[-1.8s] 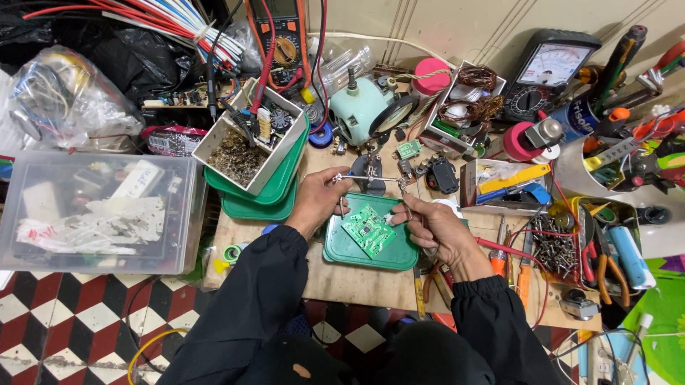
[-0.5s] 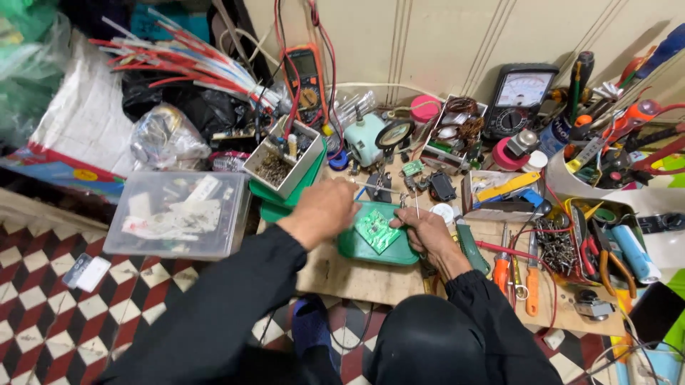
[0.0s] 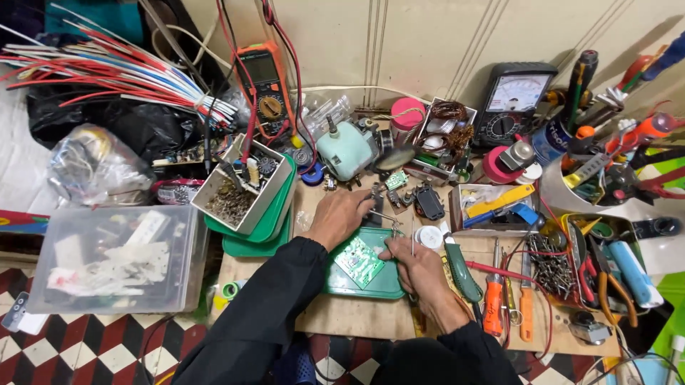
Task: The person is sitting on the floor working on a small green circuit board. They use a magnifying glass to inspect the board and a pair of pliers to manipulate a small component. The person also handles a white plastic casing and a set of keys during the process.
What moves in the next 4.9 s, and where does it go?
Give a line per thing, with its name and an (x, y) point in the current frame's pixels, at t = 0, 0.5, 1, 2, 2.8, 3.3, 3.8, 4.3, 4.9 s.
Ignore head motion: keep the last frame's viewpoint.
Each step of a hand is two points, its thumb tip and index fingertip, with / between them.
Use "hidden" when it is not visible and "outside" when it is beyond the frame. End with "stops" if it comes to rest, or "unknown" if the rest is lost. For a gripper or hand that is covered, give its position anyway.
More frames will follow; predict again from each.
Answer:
helping-hands stand with magnifying glass: (379, 196) (379, 199) (379, 197) (382, 202) (382, 203) (388, 208) (383, 205) (382, 207) (379, 210)
left hand: (371, 201)/(366, 191) (380, 196)/(366, 196) (375, 194)/(369, 190) (378, 197)/(371, 193) (379, 198)/(369, 197) (380, 199)/(372, 205) (378, 199)/(373, 202) (381, 200)/(373, 199) (375, 235)/(359, 211)
right hand: (394, 242)/(385, 245) (388, 247)/(386, 242) (397, 242)/(392, 243) (404, 236)/(397, 242) (392, 240)/(391, 244) (386, 247)/(400, 230) (387, 245)/(391, 225) (391, 243)/(395, 228) (400, 221)/(402, 219)

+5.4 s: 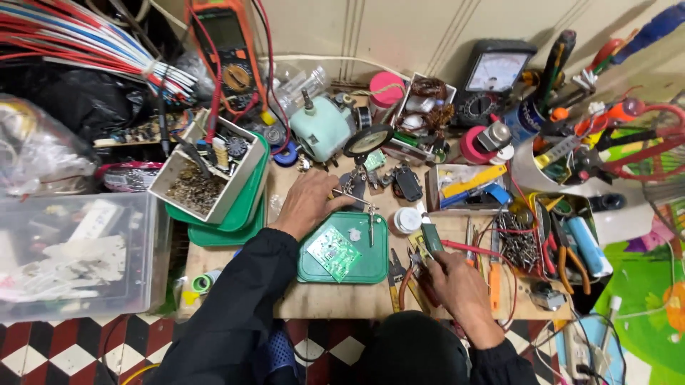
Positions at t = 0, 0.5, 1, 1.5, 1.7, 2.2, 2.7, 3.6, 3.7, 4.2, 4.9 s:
helping-hands stand with magnifying glass: (356, 183) (355, 165) (420, 232) (428, 287) (424, 284) (426, 277) (423, 273) (383, 291) (382, 296) (377, 302) (367, 279)
left hand: (353, 201)/(334, 190) (354, 192)/(333, 180) (438, 287)/(407, 263) (451, 349)/(416, 327) (449, 350)/(411, 329) (455, 341)/(412, 324) (452, 339)/(418, 337) (407, 303)/(405, 307) (405, 304)/(405, 319) (413, 332)/(403, 327) (374, 288)/(381, 320)
right hand: (431, 260)/(433, 255) (424, 159)/(405, 158) (481, 185)/(446, 204) (492, 233)/(446, 241) (489, 233)/(446, 239) (486, 233)/(445, 238) (478, 238)/(445, 235) (484, 251)/(429, 248) (492, 257)/(432, 251) (458, 245)/(402, 260) (454, 234)/(400, 248)

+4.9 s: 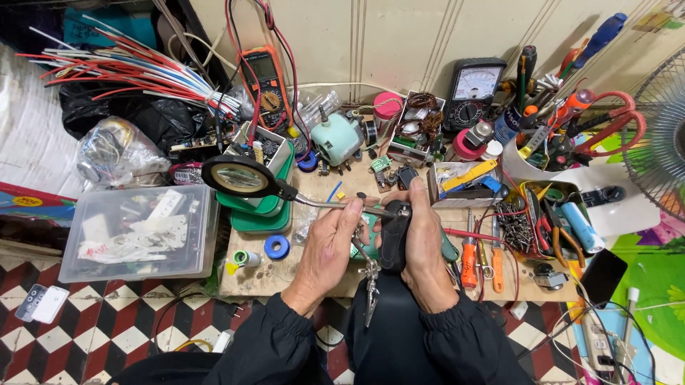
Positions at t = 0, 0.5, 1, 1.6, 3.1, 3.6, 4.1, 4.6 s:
helping-hands stand with magnifying glass: (359, 215) (364, 211) (381, 207) (383, 211) (346, 278) (327, 248) (347, 171) (354, 161)
left hand: (358, 203)/(369, 242) (375, 199)/(377, 239) (364, 196)/(375, 224) (327, 265)/(341, 236) (325, 282)/(333, 272) (312, 253)/(326, 245) (344, 220)/(348, 208) (333, 170)/(333, 171)
right hand: (421, 182)/(386, 203) (429, 180)/(390, 199) (418, 178)/(395, 196) (407, 198)/(381, 191) (358, 257)/(367, 283) (349, 247)/(358, 237) (343, 142)/(344, 158) (349, 132)/(347, 143)

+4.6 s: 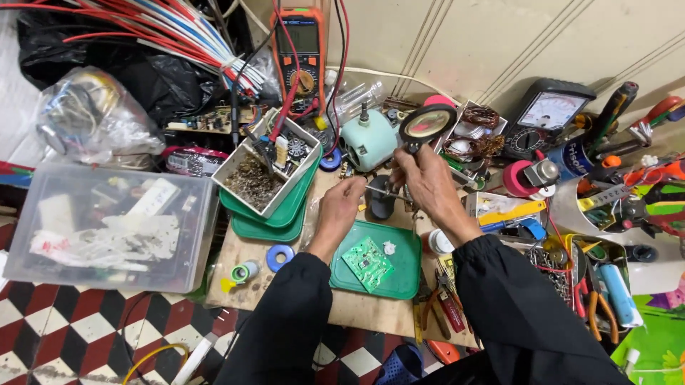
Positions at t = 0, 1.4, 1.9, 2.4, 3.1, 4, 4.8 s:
helping-hands stand with magnifying glass: (394, 180) (387, 195) (387, 196) (389, 191) (416, 178) (386, 272) (341, 304)
left hand: (365, 181)/(361, 179) (369, 198)/(366, 194) (378, 214)/(377, 210) (392, 207)/(385, 210) (421, 203)/(415, 198) (394, 296)/(387, 276) (351, 330)/(341, 307)
right hand: (402, 151)/(394, 161) (402, 219)/(402, 212) (393, 195)/(386, 197) (388, 184)/(391, 185) (410, 166)/(410, 174) (398, 263)/(388, 271) (407, 326)/(421, 309)

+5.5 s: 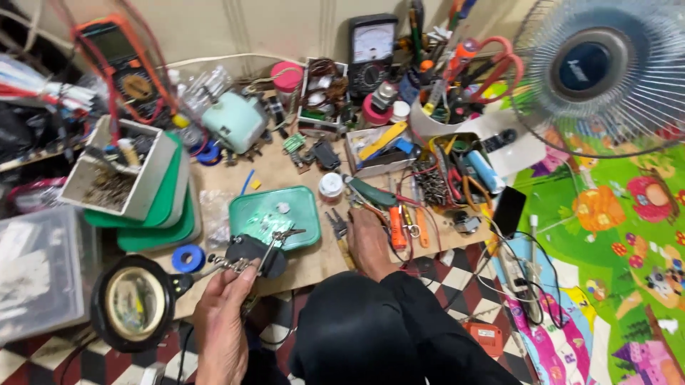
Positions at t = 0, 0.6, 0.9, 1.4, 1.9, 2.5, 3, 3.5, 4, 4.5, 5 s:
helping-hands stand with magnifying glass: (230, 265) (252, 236) (252, 240) (230, 248) (219, 254) (232, 258) (251, 265) (254, 271) (246, 264) (237, 275) (230, 274)
orange-handled long-nose pliers: (474, 187) (467, 177) (469, 169) (335, 265) (290, 267) (287, 272) (289, 274) (277, 287) (327, 252) (307, 260) (379, 242)
left hand: (247, 279)/(240, 274) (274, 256)/(266, 242) (274, 259)/(267, 242) (252, 264)/(241, 255) (235, 276)/(223, 270) (249, 282)/(236, 273) (259, 284)/(245, 275) (264, 290)/(252, 283) (259, 285)/(246, 276) (227, 308)/(232, 288) (245, 297)/(241, 278)
right hand: (349, 226)/(351, 213) (459, 185)/(469, 176) (468, 175)/(475, 171) (334, 295)/(348, 307) (299, 291)/(320, 291) (285, 290)/(312, 298) (300, 295)/(317, 307) (310, 305)/(321, 301) (340, 263)/(326, 258) (322, 272)/(286, 246) (381, 270)/(382, 263)

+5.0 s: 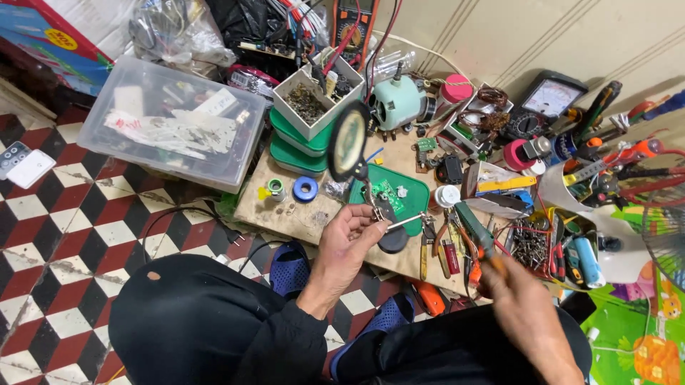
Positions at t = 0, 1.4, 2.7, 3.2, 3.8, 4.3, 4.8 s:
helping-hands stand with magnifying glass: (377, 206) (382, 208) (387, 192) (414, 131) (411, 128) (409, 131) (418, 126)
orange-handled long-nose pliers: (490, 252) (407, 197) (446, 186) (515, 167) (451, 146) (445, 141) (450, 146)
left hand: (383, 230)/(379, 215) (393, 216)/(398, 219) (399, 197)/(392, 206) (416, 124)/(409, 130) (413, 126)/(406, 134) (413, 126)/(405, 135) (393, 116)/(387, 122)
right hand: (485, 275)/(483, 271) (410, 221)/(408, 200) (424, 208)/(431, 201) (496, 167)/(495, 175) (436, 143)/(437, 154) (435, 143)/(433, 154) (442, 147)/(437, 150)

